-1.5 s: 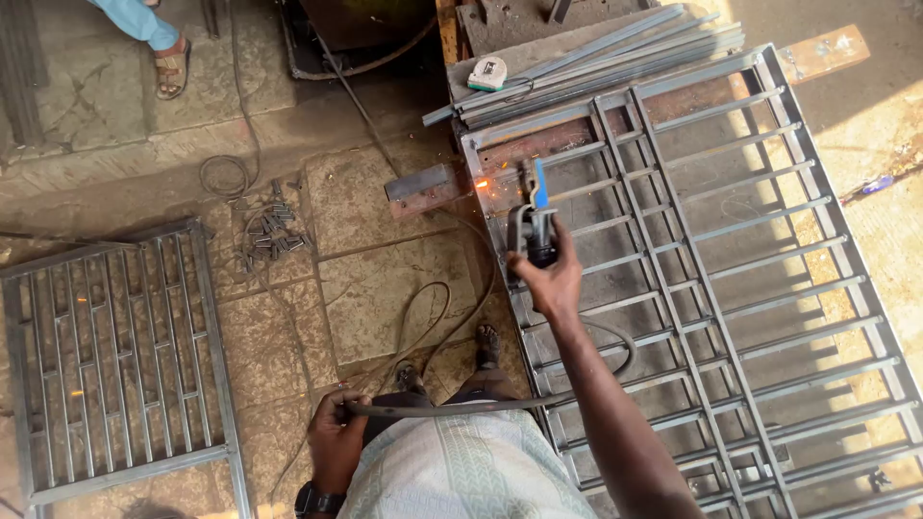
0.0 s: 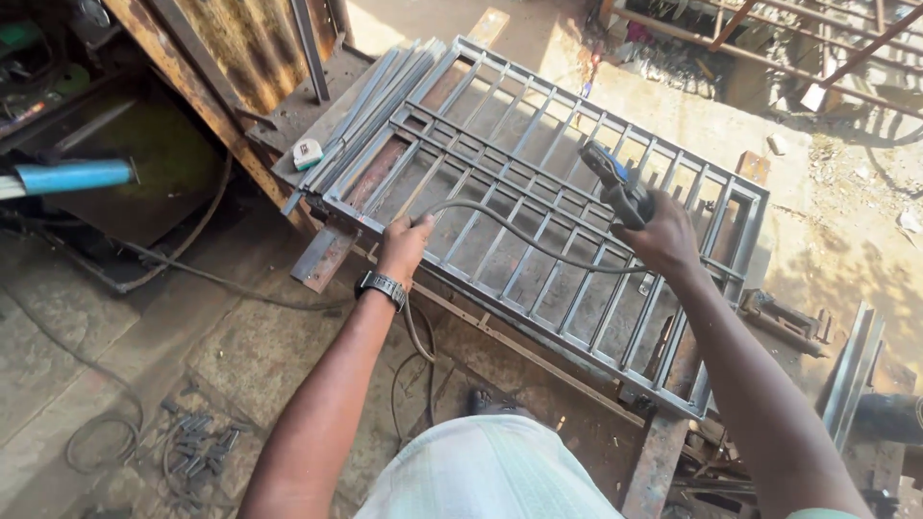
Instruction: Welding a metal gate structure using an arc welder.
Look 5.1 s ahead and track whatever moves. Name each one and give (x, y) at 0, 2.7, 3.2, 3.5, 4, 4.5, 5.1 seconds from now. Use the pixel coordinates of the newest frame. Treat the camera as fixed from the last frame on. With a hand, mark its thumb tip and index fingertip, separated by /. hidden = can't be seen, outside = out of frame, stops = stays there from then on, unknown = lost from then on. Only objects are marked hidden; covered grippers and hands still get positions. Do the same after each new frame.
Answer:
blue and black electrode holder: (620, 190) (401, 455) (415, 457) (440, 493) (449, 510) (456, 484) (416, 432)
bunch of thin welding rods: hidden hidden hidden hidden (288, 239) (373, 249) (379, 286)
black welding cable: (519, 234) (387, 421) (387, 458) (403, 501) (413, 497) (417, 452) (390, 399)
right hand: (613, 233)/(643, 208) (407, 479)/(426, 464) (395, 469)/(411, 470) (419, 495)/(430, 502) (428, 509)/(437, 511) (426, 483)/(454, 490) (371, 441)/(417, 440)

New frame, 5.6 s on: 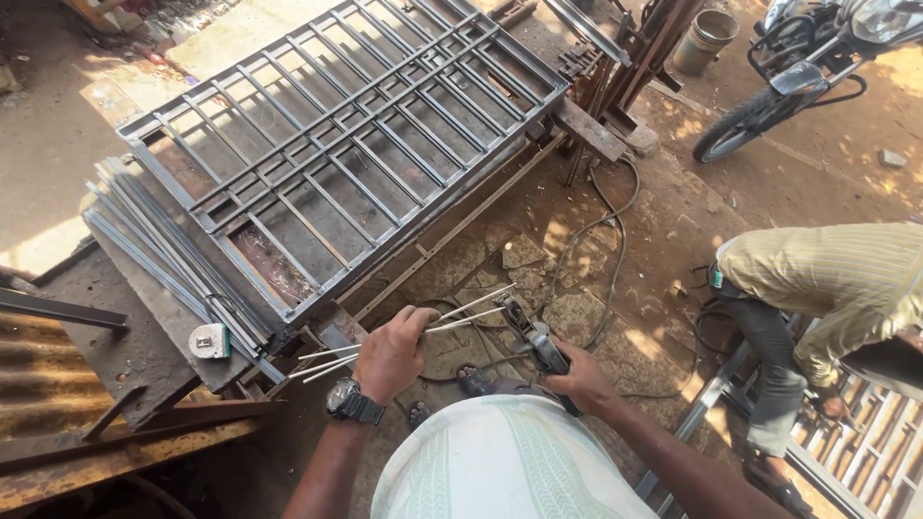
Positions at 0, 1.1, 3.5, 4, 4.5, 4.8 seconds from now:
blue and black electrode holder: (544, 350) (566, 288) hidden hidden (602, 186) outside
bunch of thin welding rods: (404, 333) (387, 261) (435, 243) (201, 444) (161, 317) (178, 313)
black welding cable: (498, 365) (521, 308) hidden hidden (514, 314) (459, 185)
left hand: (422, 334)/(433, 312) (433, 248)/(414, 250) (437, 249)/(450, 255) (223, 445)/(231, 450) (199, 327)/(166, 343) (199, 289)/(172, 314)
right hand: (546, 384)/(540, 357) (582, 304)/(567, 290) unknown

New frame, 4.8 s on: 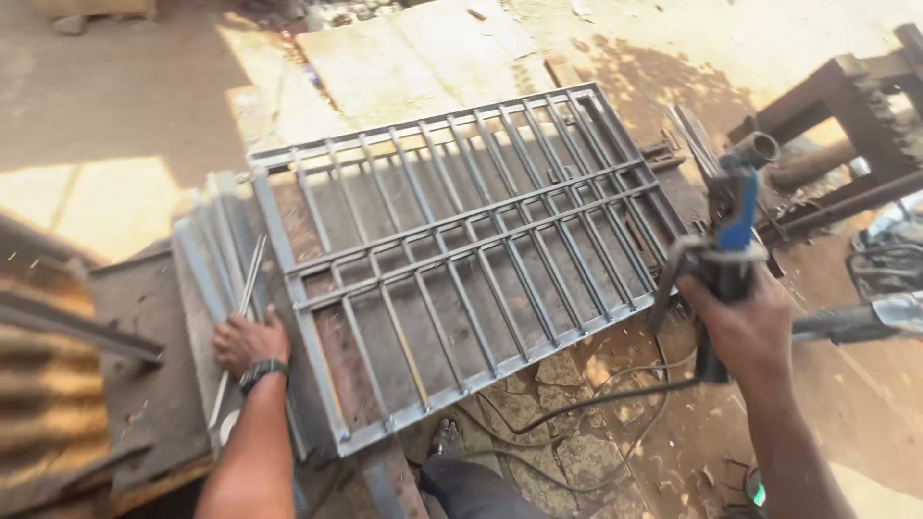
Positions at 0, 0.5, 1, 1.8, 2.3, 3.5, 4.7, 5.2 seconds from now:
blue and black electrode holder: (728, 252) (614, 136) (594, 153) (595, 153) (596, 153) (598, 157) (618, 146) (590, 159)
bunch of thin welding rods: (239, 320) (239, 307) (236, 300) (233, 292) (232, 290) (232, 291) (235, 291) (240, 293)
black welding cable: (606, 399) (642, 282) (635, 313) (632, 311) (630, 312) (632, 312) stops
right hand: (685, 278)/(705, 262) (594, 158)/(615, 149) (578, 175)/(611, 151) (580, 177)/(613, 150) (580, 177)/(613, 150) (583, 178)/(612, 155) (598, 166)/(616, 158) (577, 183)/(603, 161)

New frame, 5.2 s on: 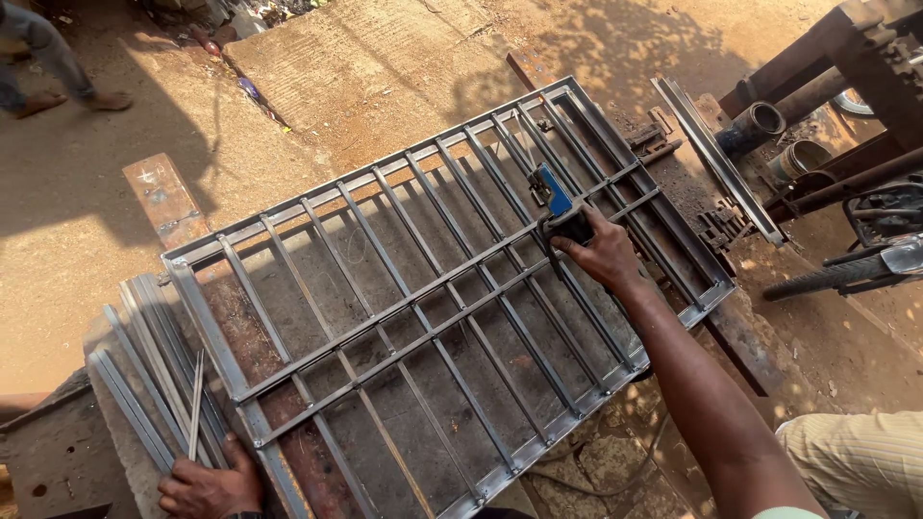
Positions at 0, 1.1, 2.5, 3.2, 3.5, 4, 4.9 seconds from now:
blue and black electrode holder: (562, 213) (562, 210) (562, 212) (559, 212) (534, 227) stops
bunch of thin welding rods: (193, 432) (199, 432) (194, 447) (192, 452) (198, 449) (198, 447) (203, 443)
black welding cable: (640, 376) (638, 373) (636, 378) (631, 377) (627, 374) (627, 382) (566, 342)
right hand: (554, 244)/(576, 211) (552, 242)/(577, 209) (553, 244)/(580, 211) (549, 242)/(570, 216) (526, 259)/(546, 223) (523, 254)/(548, 217) (520, 260)/(553, 214)

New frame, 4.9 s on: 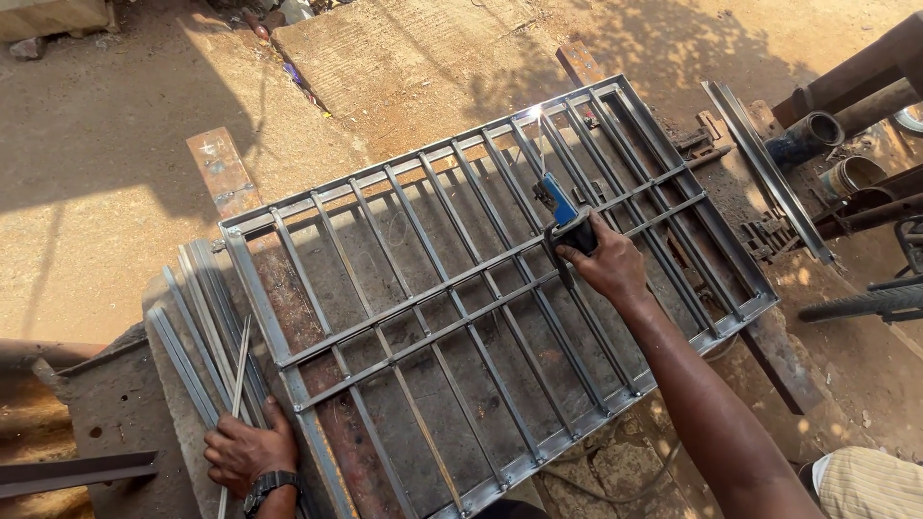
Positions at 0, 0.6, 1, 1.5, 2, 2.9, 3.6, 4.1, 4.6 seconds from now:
blue and black electrode holder: (568, 221) (564, 219) (550, 228) (552, 229) (568, 218) (510, 226) (514, 223) (515, 225) (507, 226)
black welding cable: (598, 339) (558, 273) (556, 279) (558, 282) (552, 271) (629, 371) stops
right hand: (557, 253)/(594, 208) (550, 249)/(586, 210) (546, 258)/(580, 213) (547, 260)/(579, 215) (551, 246)/(580, 219) (492, 254)/(524, 221) (495, 253)/(534, 220) stops

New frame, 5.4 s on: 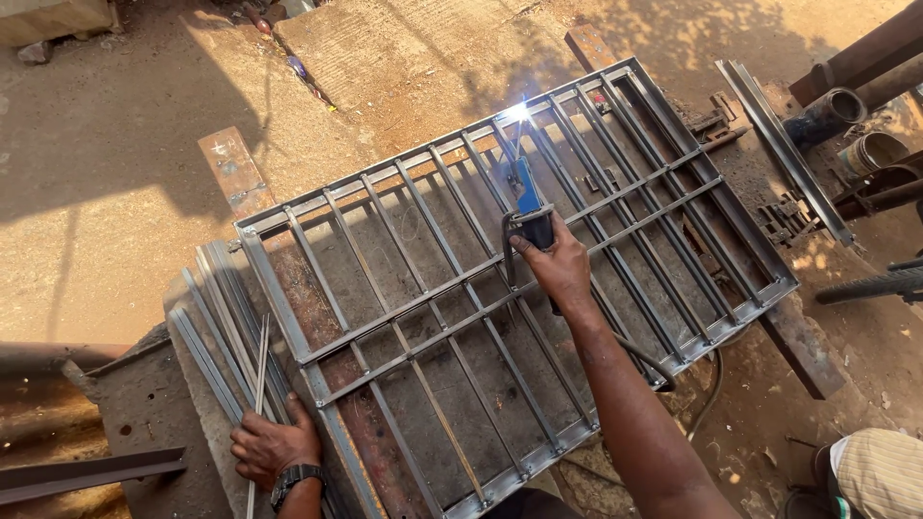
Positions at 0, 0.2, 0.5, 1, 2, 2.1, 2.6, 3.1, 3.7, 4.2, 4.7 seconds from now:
blue and black electrode holder: (532, 212) (532, 211) (527, 215) (535, 214) (527, 223) (514, 230) stops
right hand: (512, 241)/(545, 210) (510, 243)/(547, 211) (509, 244)/(550, 212) (514, 241)/(548, 213) (507, 250)/(532, 221) (499, 258)/(526, 224) (498, 259)/(536, 223) (501, 260)/(538, 224) (498, 260)/(530, 226) (499, 259)/(531, 225) (495, 260)/(537, 222)

